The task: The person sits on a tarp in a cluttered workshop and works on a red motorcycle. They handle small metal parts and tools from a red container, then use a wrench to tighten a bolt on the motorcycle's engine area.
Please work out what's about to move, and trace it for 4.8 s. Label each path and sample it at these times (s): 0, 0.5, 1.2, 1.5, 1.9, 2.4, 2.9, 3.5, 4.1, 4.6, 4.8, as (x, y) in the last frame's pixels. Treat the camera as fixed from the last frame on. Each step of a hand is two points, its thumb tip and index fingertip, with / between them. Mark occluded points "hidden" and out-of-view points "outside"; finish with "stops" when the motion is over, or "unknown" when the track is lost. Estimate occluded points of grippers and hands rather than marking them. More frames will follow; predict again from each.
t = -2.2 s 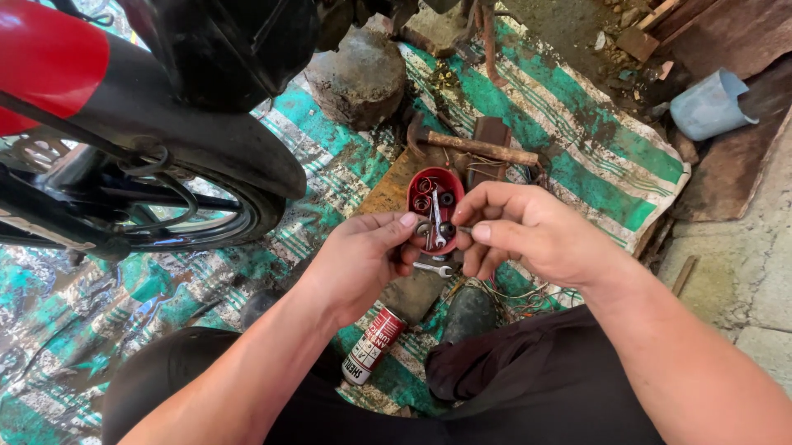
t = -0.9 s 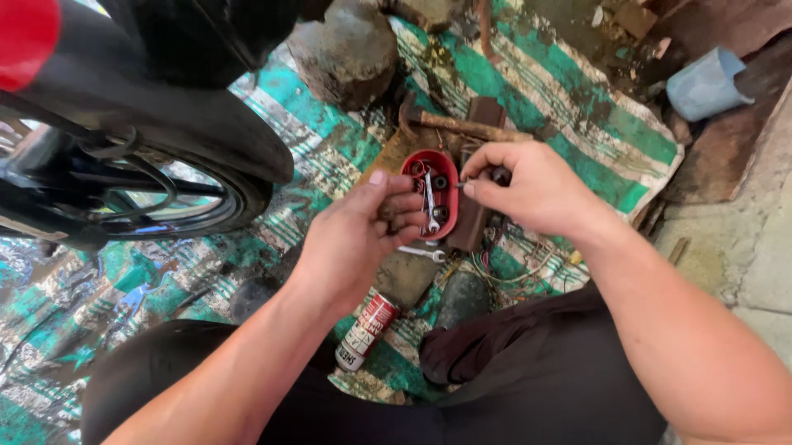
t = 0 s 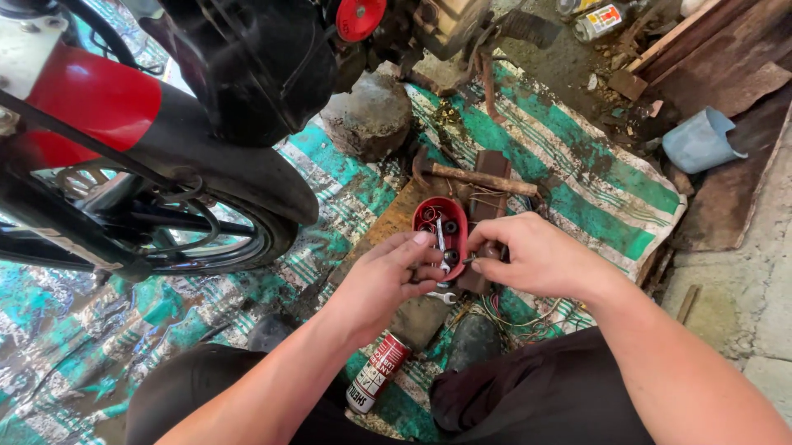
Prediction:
handful of small metal bolts: (412, 256) (422, 269) (429, 265) (434, 280) (442, 266) (422, 252) (428, 249) (403, 250) (398, 254) hidden hidden
metal bolt with wide washer: (470, 258) (461, 259) (457, 249) (454, 250) (462, 248) hidden hidden hidden hidden hidden hidden
left hand: (424, 232)/(434, 240) (406, 221)/(439, 240) (416, 247)/(441, 245) (427, 249)/(448, 249) (436, 252)/(450, 247) (416, 223)/(442, 229) (416, 250)/(446, 222) (402, 223)/(422, 210) (394, 220)/(415, 205) (402, 212)/(427, 198) (403, 208)/(428, 195)
right hand: (482, 270)/(475, 262) (474, 264)/(459, 252) (468, 253)/(464, 247) (460, 263)/(458, 248) (475, 255)/(473, 243) (454, 248)/(448, 235) (520, 249)/(467, 219) (498, 220)/(476, 202) (456, 231)/(464, 226) (468, 185)/(472, 171) (467, 198)/(474, 196)

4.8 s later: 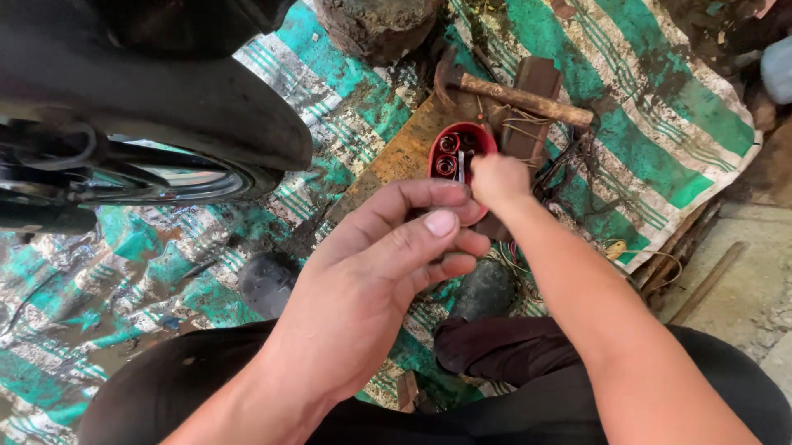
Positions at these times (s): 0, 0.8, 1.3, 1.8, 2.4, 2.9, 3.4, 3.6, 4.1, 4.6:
short dark bolt: hidden hidden hidden hidden hidden hidden hidden (544, 269) (525, 281) (522, 266)
metal bolt with washer: hidden hidden hidden (501, 261) (501, 271) (505, 291) (497, 275) (494, 269) (487, 253) (506, 261)
left hand: (437, 216)/(464, 195) (418, 239)/(432, 231) (457, 251)/(459, 245) (468, 266)/(488, 258) (486, 279)/(492, 259) (492, 283)/(495, 283) (497, 297)/(497, 288) (481, 271)/(484, 260) (476, 270)/(486, 255) (498, 282)/(502, 263)
right hand: (482, 178)/(488, 176) (477, 232)/(474, 229) (539, 243)/(536, 246) (504, 267)/(494, 257) (504, 299)/(496, 273) (525, 320)/(500, 292) (536, 311)/(506, 258) (573, 299)/(517, 237) (560, 277)/(527, 260) (552, 262)/(526, 246)

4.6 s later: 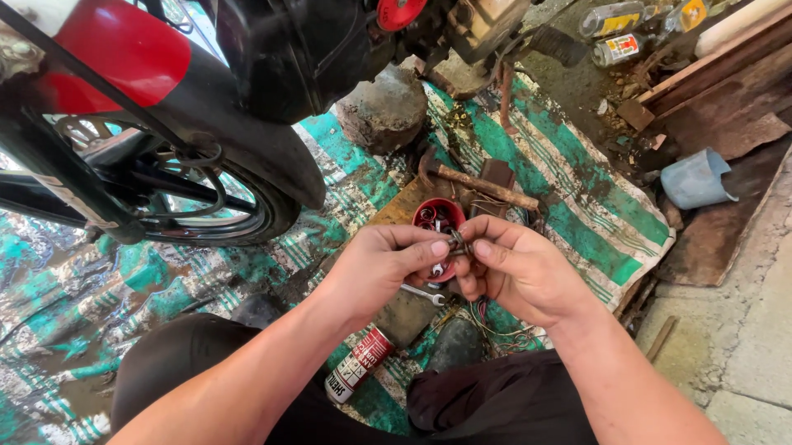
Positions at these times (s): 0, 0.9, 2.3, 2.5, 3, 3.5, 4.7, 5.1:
handful of small metal bolts: hidden (418, 263) (406, 238) (413, 241) (431, 250) (428, 241) (437, 241) (440, 244)
metal bolt with washer: (452, 236) hidden (442, 250) (443, 252) (448, 252) (455, 245) hidden hidden
left hand: (446, 246)/(449, 241) (431, 231)/(448, 250) (444, 262)/(440, 238) (442, 242)/(441, 234) (415, 246)/(443, 221) (426, 257)/(447, 217) (424, 240)/(439, 218) (427, 240)/(443, 213)
right hand: (482, 243)/(466, 234) (480, 246)/(452, 226) (463, 265)/(453, 247) (449, 265)/(446, 250) (448, 259)/(451, 247) (454, 258)/(461, 246) (495, 235)/(483, 208) (454, 259)/(457, 232)

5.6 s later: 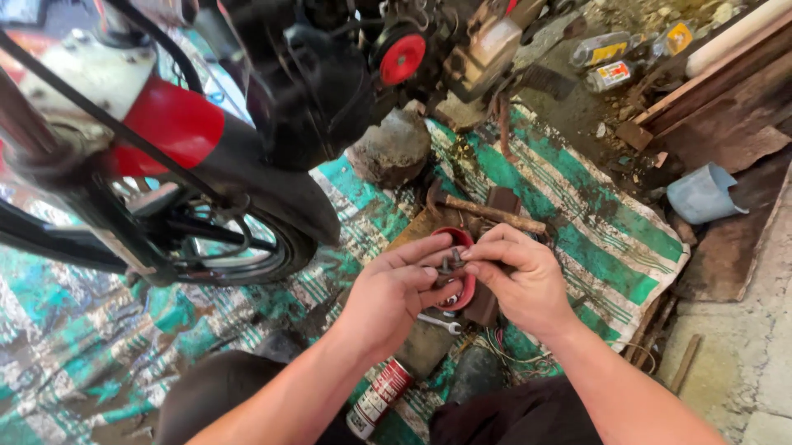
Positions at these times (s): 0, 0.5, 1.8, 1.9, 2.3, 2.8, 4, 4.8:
handful of small metal bolts: (447, 267) hidden hidden hidden hidden hidden (385, 269) (393, 284)
metal bolt with washer: (457, 258) (388, 56) (403, 18) (403, 18) (408, 22) (423, 26) (439, 281) (456, 288)
left hand: (430, 273)/(445, 236) (444, 289)/(464, 277) (444, 303)/(469, 291) (444, 305)/(470, 294) (445, 307)/(468, 297) (450, 315)/(474, 305) (382, 277)/(407, 252) (369, 250)/(401, 263)
right hand: (463, 263)/(463, 255) (405, 69)/(395, 59) (419, 27)/(408, 9) (420, 26)/(409, 10) (424, 33)/(410, 15) (438, 38)/(425, 22) (454, 286)/(443, 280) (427, 289)/(419, 284)

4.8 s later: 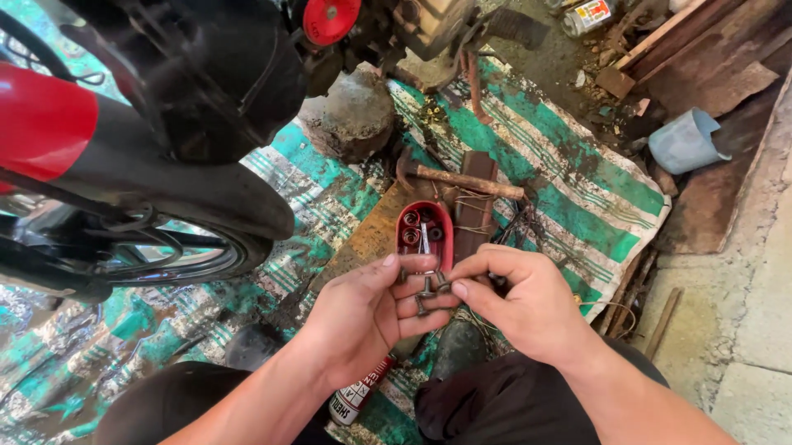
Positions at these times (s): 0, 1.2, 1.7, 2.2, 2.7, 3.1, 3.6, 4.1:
metal bolt with washer: (499, 284) (509, 297) hidden hidden hidden hidden hidden hidden
left hand: (390, 256)/(429, 264) (407, 266)/(445, 270) (375, 242)/(459, 271) (422, 275)/(459, 282) (437, 295)/(447, 303) (421, 285)/(441, 274) (425, 295)/(439, 260) (422, 295)/(436, 260)
right hand: (465, 291)/(454, 286) (458, 314)/(454, 280) (459, 323)/(456, 292) (471, 294)/(459, 296) (469, 302)/(460, 288) (463, 301)/(461, 285) stops

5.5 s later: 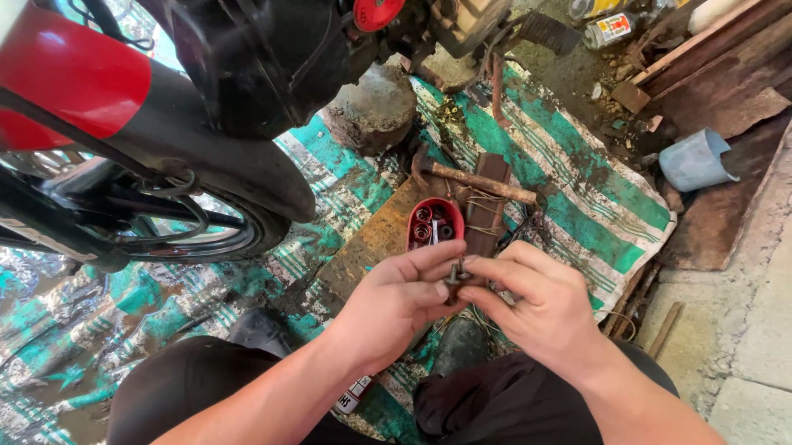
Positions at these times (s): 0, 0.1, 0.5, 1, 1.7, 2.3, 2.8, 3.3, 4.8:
handful of small metal bolts: (450, 292) (454, 297) (446, 299) (407, 263) hidden hidden hidden hidden hidden
metal bolt with wide washer: (454, 274) (458, 279) (451, 280) (474, 230) (603, 187) hidden hidden hidden hidden
left hand: (441, 296)/(468, 250) (440, 301)/(469, 254) (432, 301)/(465, 255) (413, 231)/(439, 243) (413, 232)/(422, 222) (403, 264)/(400, 265) (404, 250)/(403, 250) (396, 228)/(395, 223) (393, 214)/(399, 214)
right hand: (471, 292)/(471, 268) (471, 289)/(471, 271) (467, 291)/(462, 282) (490, 244)/(486, 231) (622, 188)/(609, 179) (520, 169)/(502, 161) (528, 194)/(499, 183) (531, 175)/(497, 178) (537, 183)/(502, 180)

